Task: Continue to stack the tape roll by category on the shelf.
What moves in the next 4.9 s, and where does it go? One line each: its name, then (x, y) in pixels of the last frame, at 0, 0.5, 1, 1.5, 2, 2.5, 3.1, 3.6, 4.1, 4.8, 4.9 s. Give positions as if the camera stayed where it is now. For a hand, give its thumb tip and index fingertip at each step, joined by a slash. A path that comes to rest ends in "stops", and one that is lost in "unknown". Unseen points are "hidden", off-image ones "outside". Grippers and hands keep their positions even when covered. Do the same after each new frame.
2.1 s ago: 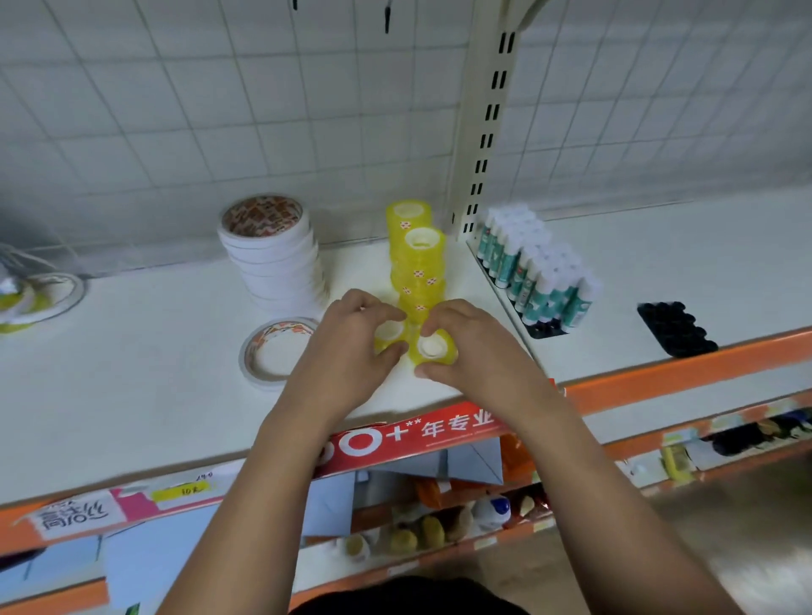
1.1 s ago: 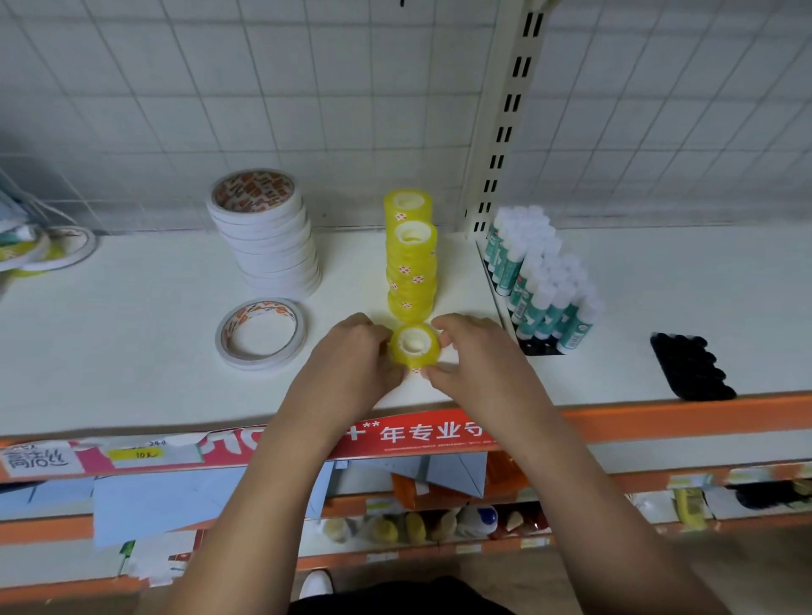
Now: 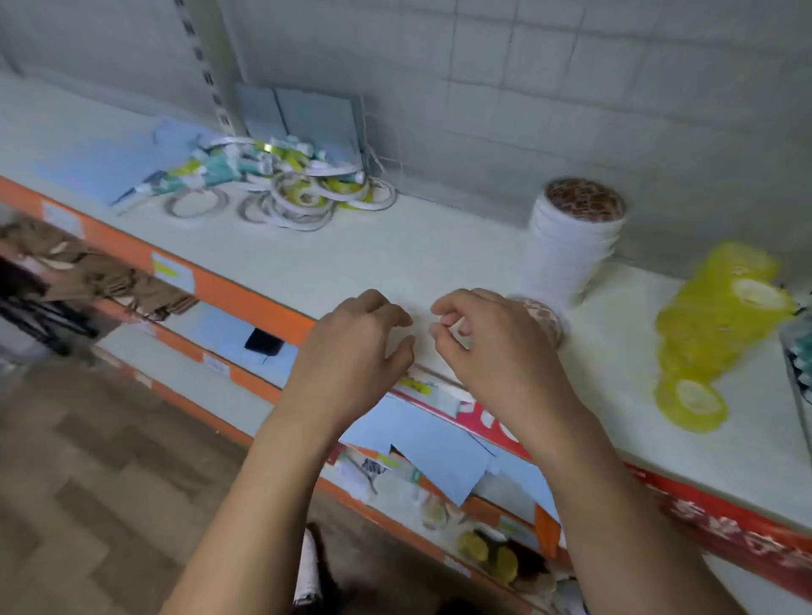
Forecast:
white tape roll: hidden (308, 219) (308, 219) (313, 220) (329, 230) (326, 230) (371, 264) (452, 291) (512, 307) (529, 325) (530, 323)
white tape roll: hidden (259, 178) (265, 175) (275, 193) (309, 208) (322, 216) (389, 262) (516, 313) (539, 325) (525, 331) (527, 330)
left hand: (410, 332)/(410, 315) (234, 250)/(242, 240) (237, 220)/(247, 215) (258, 209)/(268, 194) (304, 231)/(312, 188) (307, 234)/(306, 188) (351, 271)/(365, 228) (453, 306)/(464, 258) (518, 329)/(531, 278) (513, 367)/(497, 317) (519, 369)/(503, 317)
right hand: (437, 326)/(431, 311) (255, 247)/(260, 237) (274, 200)/(284, 184) (275, 215)/(296, 230) (289, 224)/(325, 215) (297, 231)/(334, 205) (358, 273)/(397, 241) (478, 322)/(521, 286) (509, 356)/(556, 315) (520, 368)/(567, 351) (519, 368)/(560, 348)

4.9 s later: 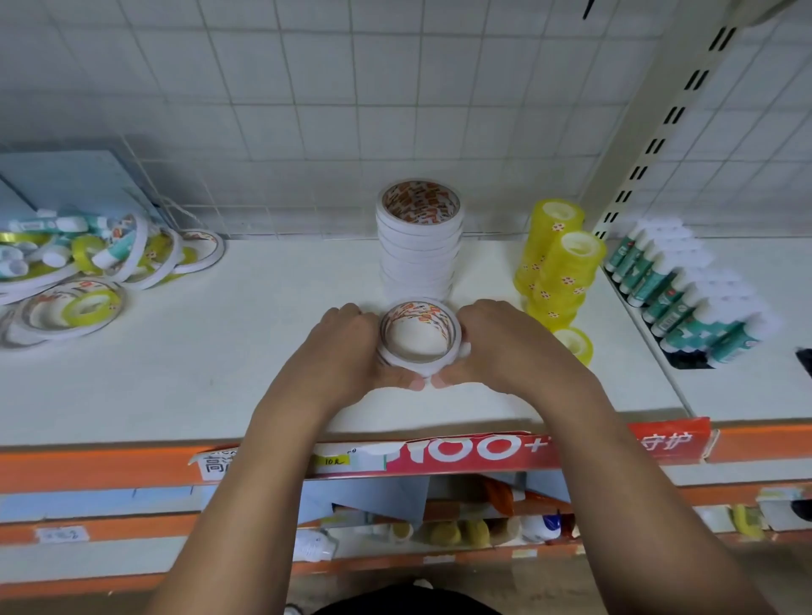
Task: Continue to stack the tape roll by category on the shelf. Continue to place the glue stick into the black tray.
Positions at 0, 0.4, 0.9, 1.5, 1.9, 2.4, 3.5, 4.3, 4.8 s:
green and white glue stick: outside outside outside outside outside outside outside (370, 389) (634, 441)
green and white glue stick: hidden hidden hidden hidden hidden hidden outside (451, 390) (714, 463)
left hand: (428, 388)/(392, 338) (424, 382)/(391, 336) (393, 378)/(360, 327) (143, 378)/(122, 360) (16, 344)/(16, 323) outside outside (358, 392)/(379, 366) (626, 446)/(638, 417)
right hand: (427, 387)/(454, 348) (430, 384)/(453, 344) (445, 355)/(459, 316) (158, 349)/(168, 345) (52, 326)/(55, 326) (19, 287)/(5, 298) outside (446, 418)/(448, 380) (725, 489)/(716, 456)

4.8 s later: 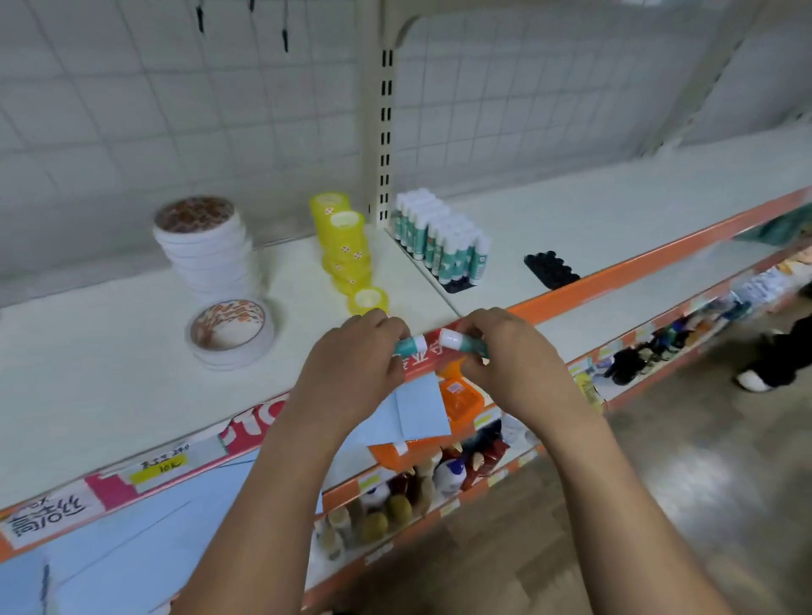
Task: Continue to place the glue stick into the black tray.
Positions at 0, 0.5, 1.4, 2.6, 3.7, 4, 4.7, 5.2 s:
green and white glue stick: (406, 346) (445, 307) (485, 302) (485, 302) (473, 287) (469, 260) (467, 260) (445, 260)
green and white glue stick: (463, 342) (490, 296) (487, 281) (471, 263) (469, 263) (469, 263) (469, 263) (456, 259)
left hand: (401, 351)/(407, 329) (443, 308)/(449, 291) (485, 276)/(479, 269) (474, 253)/(466, 242) (456, 286)/(445, 281) (455, 255)/(450, 248) (466, 269)/(445, 240) (449, 268)/(442, 249)
right hand: (467, 354)/(459, 335) (496, 303)/(485, 286) (500, 287)/(483, 276) (478, 273)/(479, 268) (480, 292)/(469, 284) (480, 280)/(484, 264) (474, 270)/(474, 255) (466, 263)/(461, 259)

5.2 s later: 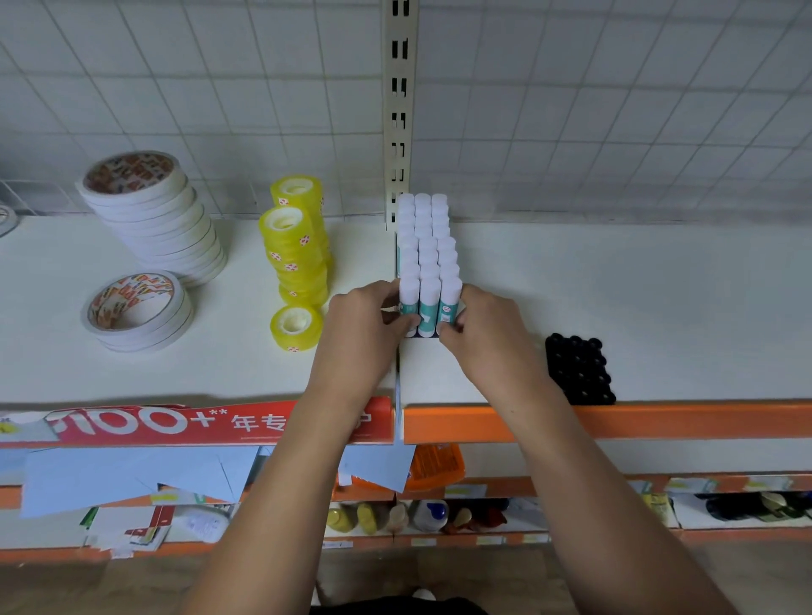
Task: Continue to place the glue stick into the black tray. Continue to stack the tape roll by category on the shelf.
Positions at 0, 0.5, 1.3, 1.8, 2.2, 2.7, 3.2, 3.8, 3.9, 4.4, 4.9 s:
green and white glue stick: (409, 304) (409, 284) stops
green and white glue stick: (429, 307) (429, 286) stops
black tray filled with glue sticks: (429, 289) (427, 270) stops
black plastic tray: (580, 369) (580, 369) (580, 369) (580, 369) (580, 369) (574, 369) (437, 368) stops
left hand: (412, 317)/(414, 288) (413, 296)/(412, 274) (406, 300)/(407, 275) (407, 301)/(415, 276) (412, 306)/(393, 298) (512, 345)/(498, 341) (398, 349)/(390, 350) (241, 357)/(243, 352) (144, 376)/(149, 372) outside outside
right hand: (442, 317)/(443, 308) (437, 297)/(442, 286) (426, 296)/(433, 285) (425, 301)/(435, 292) (433, 309)/(447, 296) (556, 360)/(555, 334) (413, 357)/(428, 334) (252, 344)/(260, 323) (164, 361)/(171, 340) outside outside

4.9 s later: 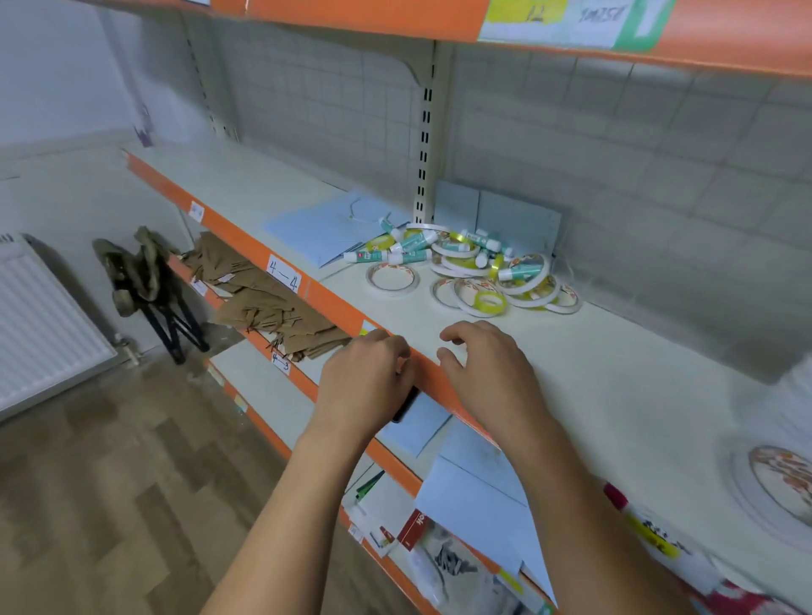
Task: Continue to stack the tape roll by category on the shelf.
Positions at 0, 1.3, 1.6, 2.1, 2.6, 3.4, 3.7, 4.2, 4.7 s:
green and white glue stick: (365, 256) (366, 242) (385, 238) (546, 346) outside outside outside hidden hidden
green and white glue stick: (409, 257) (381, 233) (402, 242) (588, 381) outside outside outside outside outside
left hand: (411, 354)/(408, 350) (366, 252)/(373, 247) (386, 256)/(407, 239) (544, 364)/(574, 357) outside outside outside outside outside
right hand: (444, 344)/(442, 331) (384, 245)/(392, 237) (406, 257)/(411, 244) (583, 390)/(591, 377) outside outside outside outside outside

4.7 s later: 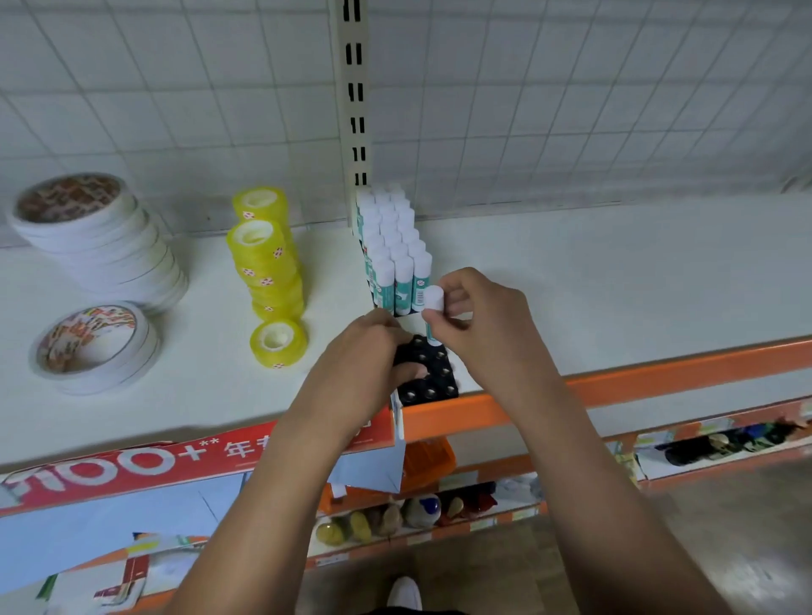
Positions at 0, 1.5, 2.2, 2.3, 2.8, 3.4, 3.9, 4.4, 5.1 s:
black plastic tray: (425, 369) (421, 370) (423, 372) (423, 372) (423, 369) (416, 366) (412, 354) (367, 374) hidden
green and white glue stick: hidden (405, 322) (406, 359) (403, 353) (412, 308) (417, 310) (409, 304) (360, 325) hidden
green and white glue stick: (434, 314) (438, 312) (438, 312) (438, 312) (438, 312) (438, 312) (426, 298) (379, 320) hidden
left hand: (422, 364)/(414, 337) (412, 329)/(415, 302) (393, 362)/(390, 341) (390, 354)/(387, 328) (416, 307)/(406, 283) (419, 311)/(416, 288) (400, 314)/(389, 302) (121, 399)/(120, 387) outside
right hand: (426, 306)/(433, 297) (438, 367)/(428, 357) (439, 352)/(434, 343) (437, 354)/(432, 343) (425, 361)/(426, 341) (419, 352)/(420, 339) (420, 341)/(417, 333) (153, 391)/(149, 378) outside

